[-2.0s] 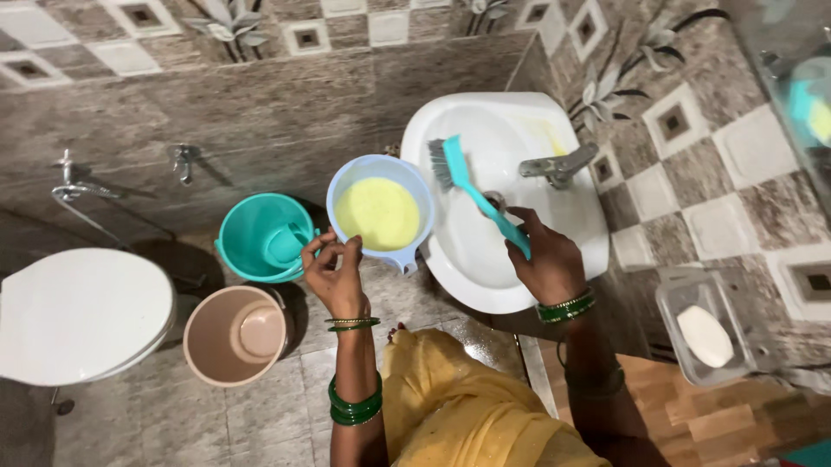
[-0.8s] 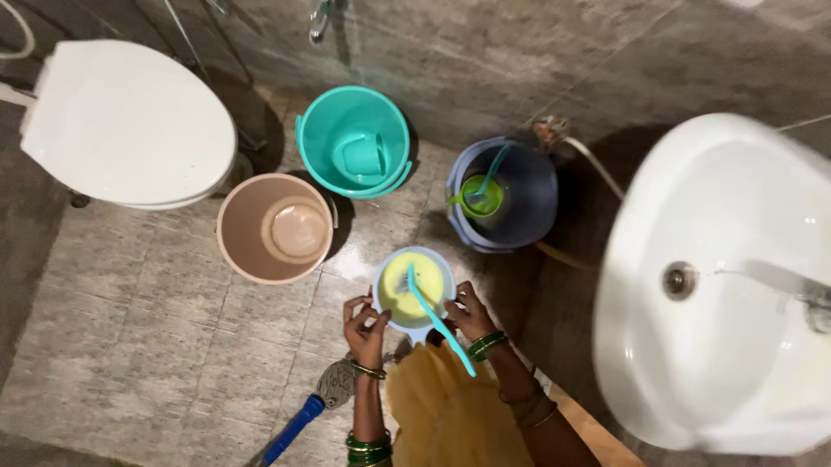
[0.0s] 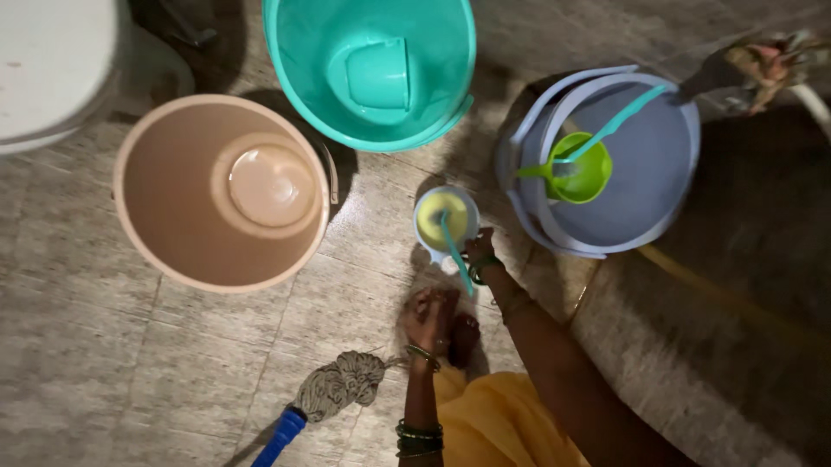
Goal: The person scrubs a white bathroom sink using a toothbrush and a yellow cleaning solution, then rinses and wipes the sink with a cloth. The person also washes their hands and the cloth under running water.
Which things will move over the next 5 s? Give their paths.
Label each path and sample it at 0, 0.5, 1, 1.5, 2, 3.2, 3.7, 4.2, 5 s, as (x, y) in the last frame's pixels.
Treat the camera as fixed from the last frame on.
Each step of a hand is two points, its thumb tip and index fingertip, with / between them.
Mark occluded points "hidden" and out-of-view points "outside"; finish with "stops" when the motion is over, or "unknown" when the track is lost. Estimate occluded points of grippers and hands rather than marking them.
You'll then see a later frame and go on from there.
light blue mug of yellow solution: (445, 221) (540, 249) stops
teal scrub brush: (454, 252) (474, 250) stops
left hand: (437, 296)/(432, 288) (437, 286)/(434, 277) (437, 340)/(425, 327) unknown
right hand: (458, 232)/(471, 217) (459, 220)/(481, 208) (496, 380)/(501, 360) outside outside outside outside outside outside

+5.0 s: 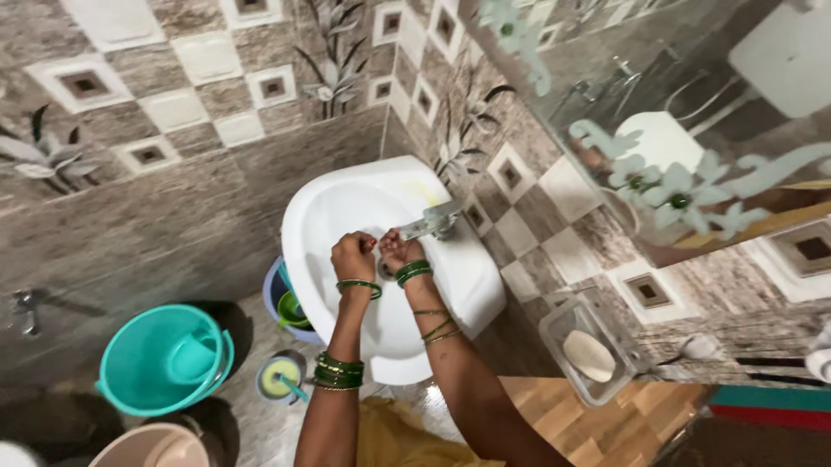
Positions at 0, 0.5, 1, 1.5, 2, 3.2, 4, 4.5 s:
left hand: (363, 242)/(368, 238) (438, 220)/(434, 216) (462, 225)/(447, 219) (440, 228)/(439, 224) (409, 273)/(407, 273) (299, 380)/(295, 330) (316, 450)/(315, 443) outside
right hand: (398, 221)/(393, 221) (393, 238)/(389, 239) (397, 242)/(393, 244) (386, 246)/(392, 249) (430, 272)/(428, 278) (350, 316)/(344, 296) (370, 459)/(369, 450) outside

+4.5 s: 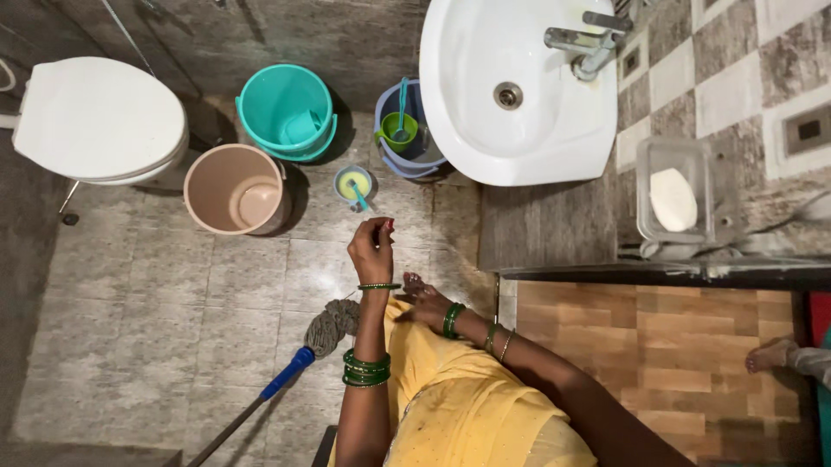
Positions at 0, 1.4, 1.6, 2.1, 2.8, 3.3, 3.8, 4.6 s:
cream striped cloth: hidden hidden (791, 295) (791, 295) (791, 295) (791, 295) (768, 303) outside
left hand: (385, 222)/(385, 220) (545, 331)/(546, 328) (551, 364)/(558, 360) (603, 387)/(605, 385) (636, 382)/(641, 378) (614, 274)/(606, 271) (640, 279)/(626, 282) outside
right hand: (406, 313)/(391, 306) (583, 349)/(582, 332) (582, 358)/(578, 336) (615, 378)/(613, 371) (686, 387)/(679, 386) (641, 270)/(643, 260) (660, 271)/(662, 266) (590, 417)/(597, 412)

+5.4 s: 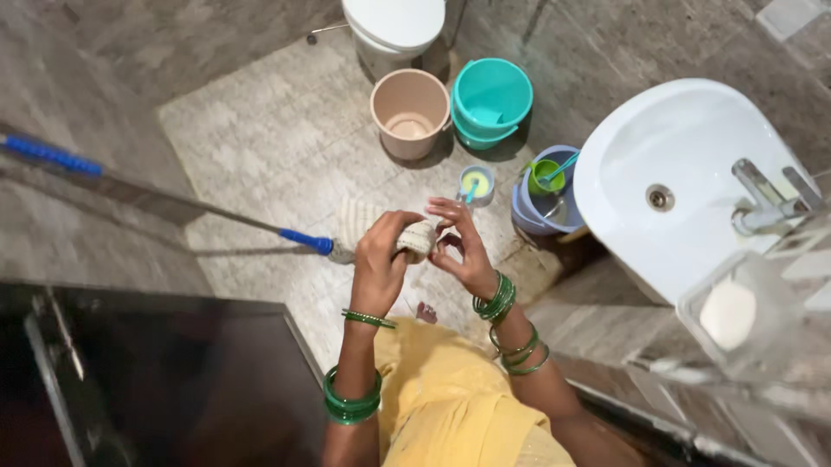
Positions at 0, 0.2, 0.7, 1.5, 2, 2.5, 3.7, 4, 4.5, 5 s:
cream striped cloth: (410, 237) (457, 100) outside outside outside (719, 17) (695, 90) (682, 99) (687, 102) (690, 106)
left hand: (404, 247)/(415, 213) (423, 175)/(444, 149) (520, 11)/outside (597, 13)/outside (648, 63)/(671, 57) (659, 103)/(666, 102) (666, 117)/(650, 125) (660, 136)/(636, 142) (655, 145)/(637, 169) (651, 146)/(625, 159)
right hand: (436, 248)/(437, 214) (471, 185)/(465, 165) (583, 47)/(598, 8) (471, 137)/(481, 132) (490, 148)/(491, 143) (653, 139)/(653, 145) (642, 176)/(643, 163) (642, 178)/(639, 166) (654, 159)/(668, 162) (650, 173)/(639, 167)

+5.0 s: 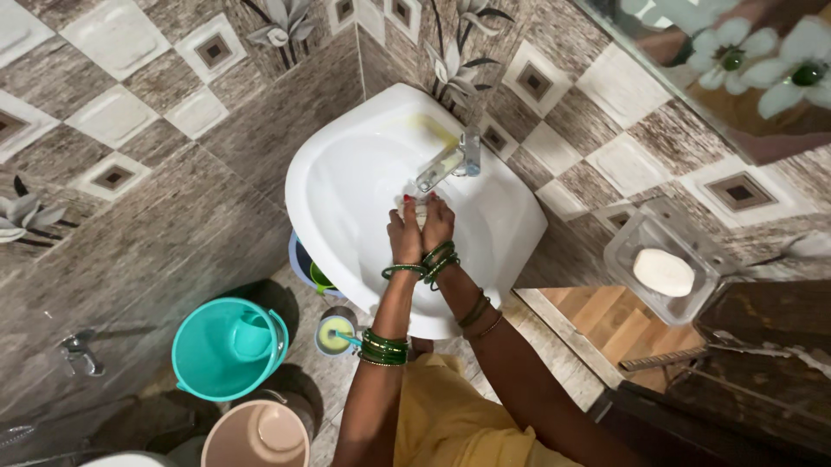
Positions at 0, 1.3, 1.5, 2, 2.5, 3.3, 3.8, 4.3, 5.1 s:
cream striped cloth: (418, 209) (426, 155) (445, 164) (444, 169) (434, 170) (429, 177) (433, 182) (407, 205) (409, 203)
left hand: (410, 201)/(407, 213) (434, 149)/(424, 133) (446, 149)/(422, 133) (440, 157)/(429, 141) (421, 147)/(410, 141) (407, 158)/(396, 153) (445, 136)/(437, 139) (401, 193)/(392, 192) (406, 190)/(403, 193)
right hand: (433, 197)/(420, 203) (476, 175)/(480, 168) (471, 184)/(474, 175) (441, 186)/(456, 165) (429, 185)/(438, 165) (432, 201)/(451, 183) (445, 170)/(453, 152) (411, 223)/(423, 202) (427, 192)/(423, 188)

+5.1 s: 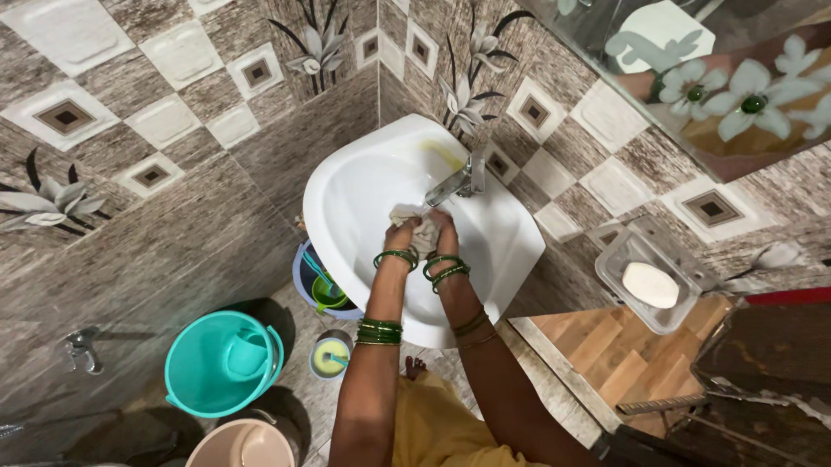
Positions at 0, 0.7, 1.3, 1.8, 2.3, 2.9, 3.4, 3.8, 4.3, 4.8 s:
cream striped cloth: (418, 226) (413, 223) (428, 234) (420, 238) (447, 253) (486, 233) (469, 214) (458, 210) (461, 200) (470, 187)
left hand: (416, 213)/(412, 217) (397, 227)/(416, 234) (411, 217)/(426, 222) (413, 218)/(425, 218) (437, 232)/(431, 223) (463, 230)/(465, 224) (456, 219)/(431, 211) (463, 229)/(440, 212) (463, 219)/(432, 208) (459, 194)/(447, 182)
right hand: (436, 215)/(433, 212) (413, 219)/(408, 219) (460, 209)/(447, 208) (428, 193)/(417, 197) (463, 239)/(460, 235) (542, 209)/(542, 208) (511, 231)/(510, 218) (469, 226)/(472, 192) (474, 205)/(487, 169) (473, 193)/(482, 165)

